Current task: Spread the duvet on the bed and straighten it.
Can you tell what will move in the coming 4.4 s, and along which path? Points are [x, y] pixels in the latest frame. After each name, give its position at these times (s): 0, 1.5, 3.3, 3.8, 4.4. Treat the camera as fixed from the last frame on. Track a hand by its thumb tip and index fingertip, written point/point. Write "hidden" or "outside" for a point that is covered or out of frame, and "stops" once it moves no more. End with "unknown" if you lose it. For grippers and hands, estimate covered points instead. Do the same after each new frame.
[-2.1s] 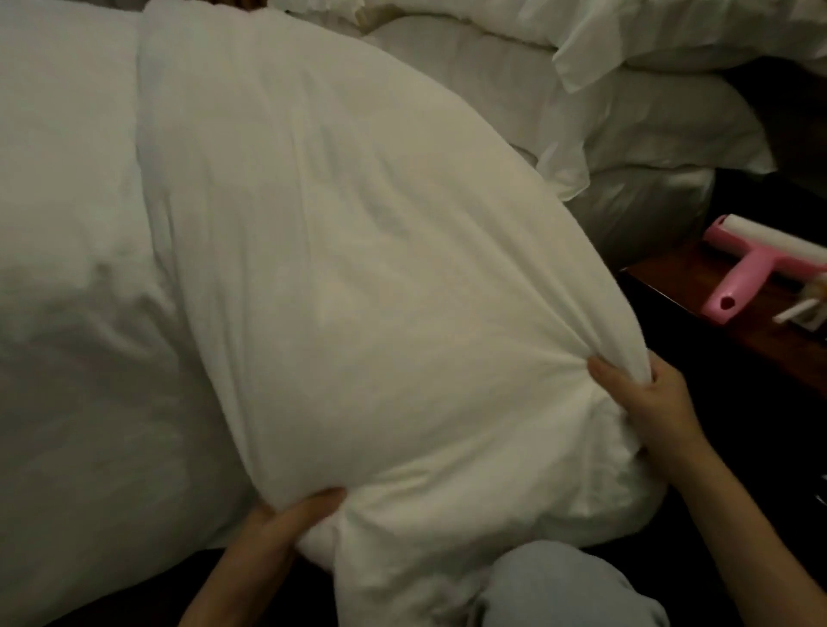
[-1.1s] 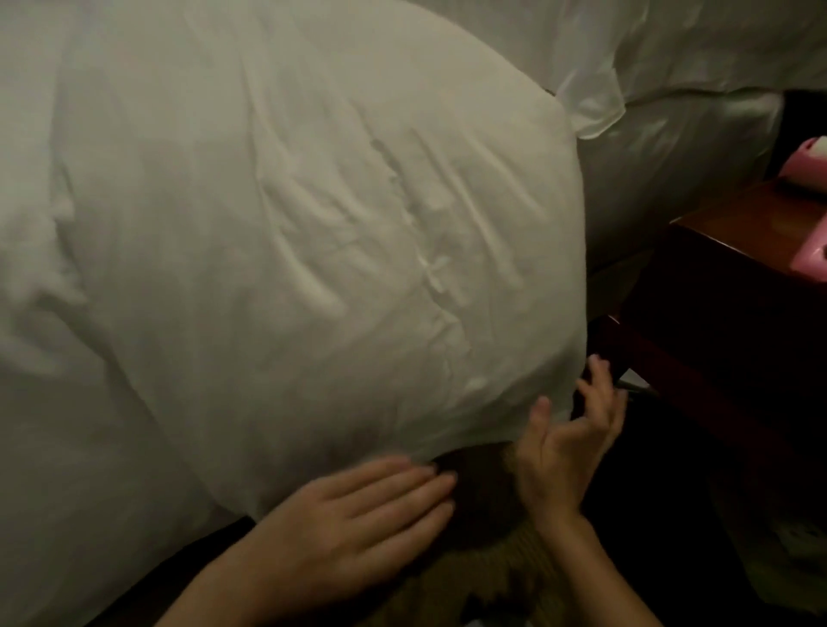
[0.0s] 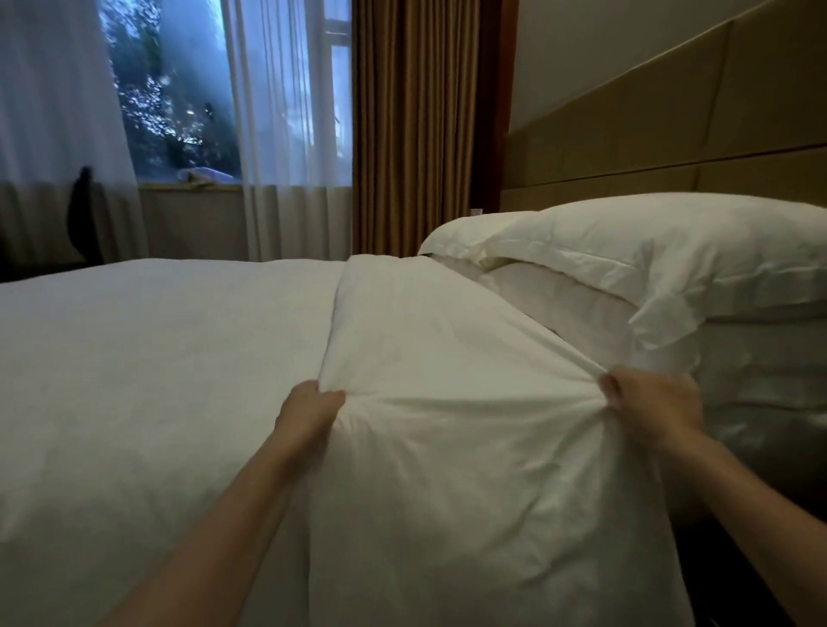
white duvet: [271, 401] [298, 423] [264, 416] [232, 372] [217, 381]
left hand: [354, 393]/[341, 401] [414, 590]/[389, 564] [448, 526]/[438, 541] [162, 409]/[151, 393] [132, 432]/[125, 398]
right hand: [607, 370]/[614, 385] [624, 546]/[668, 542] [366, 381]/[372, 359] [341, 384]/[343, 355] [351, 379]/[359, 374]

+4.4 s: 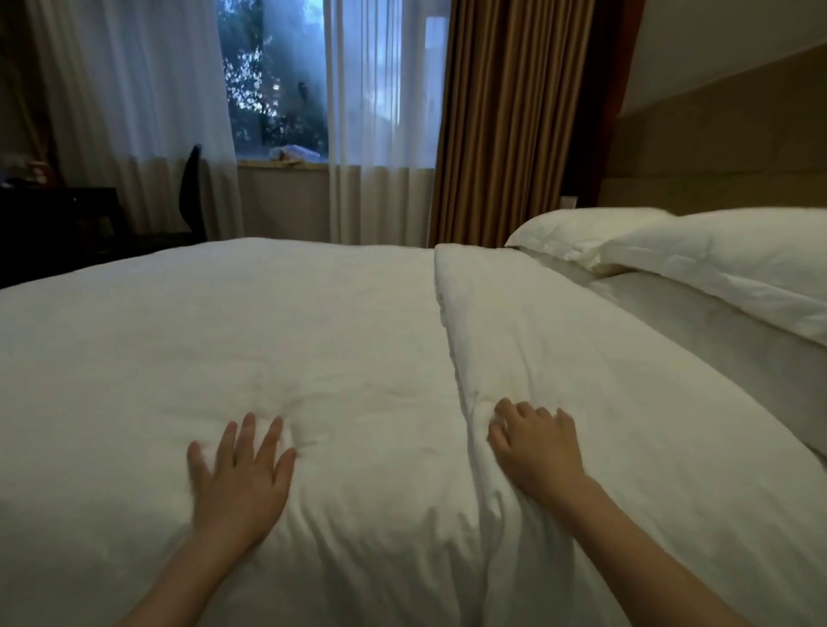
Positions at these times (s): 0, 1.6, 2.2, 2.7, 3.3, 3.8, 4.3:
white duvet: [362, 401] [289, 343] [259, 337] [265, 361] [256, 352] [234, 335] [219, 342]
left hand: [288, 444]/[278, 407] [200, 401]/[187, 371] [161, 385]/[174, 393] [168, 407]/[162, 400] [171, 395]/[170, 407] [129, 395]/[137, 402] [141, 383]/[151, 401]
right hand: [498, 415]/[499, 406] [341, 319]/[335, 311] [199, 430]/[170, 405] [305, 355]/[332, 330] [350, 322]/[366, 318] [158, 423]/[129, 402] [271, 305]/[289, 299]

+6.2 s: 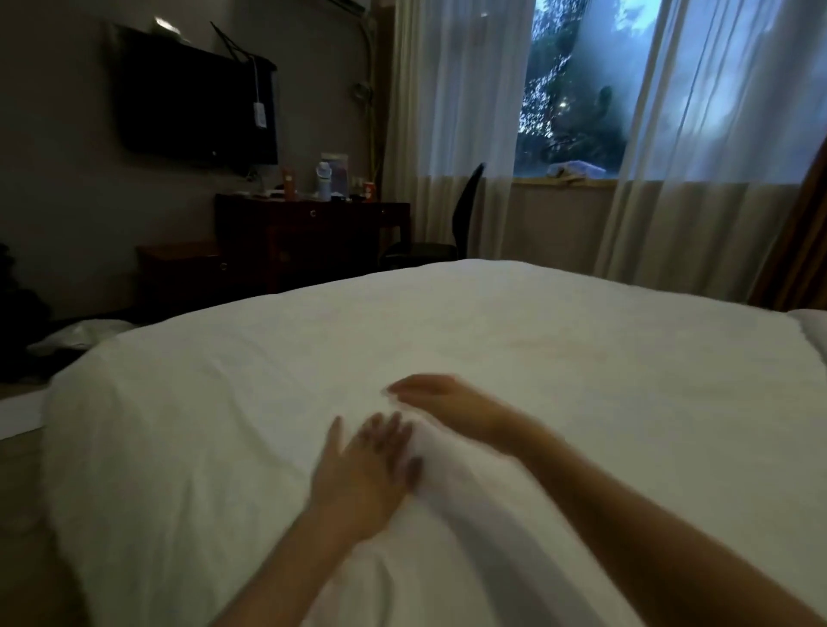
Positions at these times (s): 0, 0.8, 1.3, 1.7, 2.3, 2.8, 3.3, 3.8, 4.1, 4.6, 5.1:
white duvet: [504, 414] [370, 410] [329, 394] [308, 396] [346, 348] [346, 331] [348, 322] [356, 320] [376, 329] [421, 334] [439, 335]
left hand: [423, 471]/[409, 429] [251, 448]/[267, 438] [234, 421]/[255, 405] [208, 410]/[254, 383] [203, 344]/[252, 334] [211, 340]/[224, 358] [231, 339]/[240, 314] [250, 328]/[261, 309] [255, 330]/[267, 312] [279, 342]/[290, 338] [336, 322]/[340, 315]
right hand: [395, 401]/[386, 400] [300, 417]/[329, 384] [254, 409]/[296, 379] [243, 408]/[294, 381] [384, 326]/[411, 316] [358, 305]/[377, 294] [265, 293]/[267, 292] [234, 356]/[250, 337] [396, 326]/[411, 319] [396, 301]/[418, 306] [437, 308]/[451, 301]

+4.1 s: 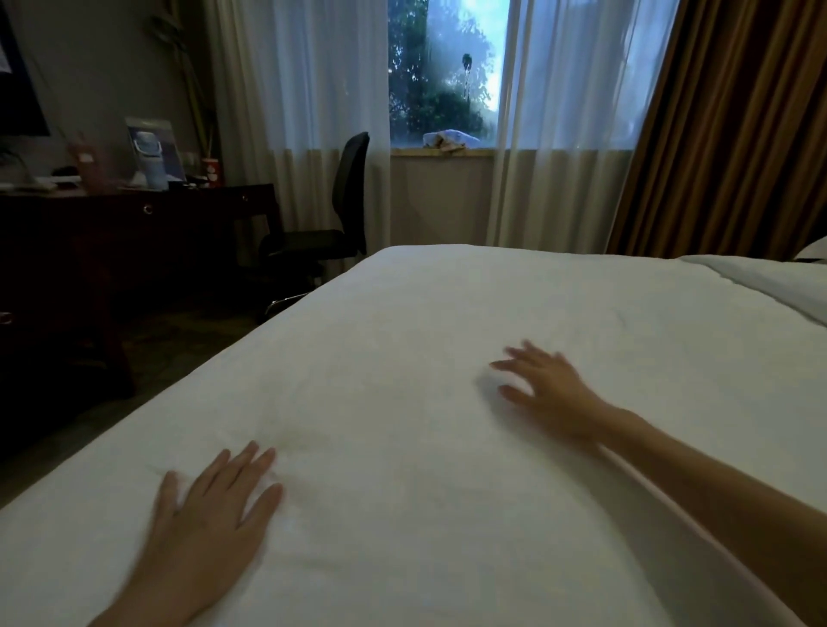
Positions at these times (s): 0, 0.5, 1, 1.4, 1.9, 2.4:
white duvet: [491, 401] [500, 377] [536, 375] [572, 352] [550, 359] [559, 344]
left hand: [276, 473]/[274, 424] [310, 468]/[306, 446] [404, 404]/[375, 382] [538, 369]/[522, 344] [545, 365]/[525, 358] [513, 385]/[500, 399]
right hand: [497, 383]/[494, 363] [415, 332]/[430, 328] [493, 333]/[494, 317] [709, 333]/[736, 337] [500, 294]/[496, 301] [480, 326]/[492, 317]

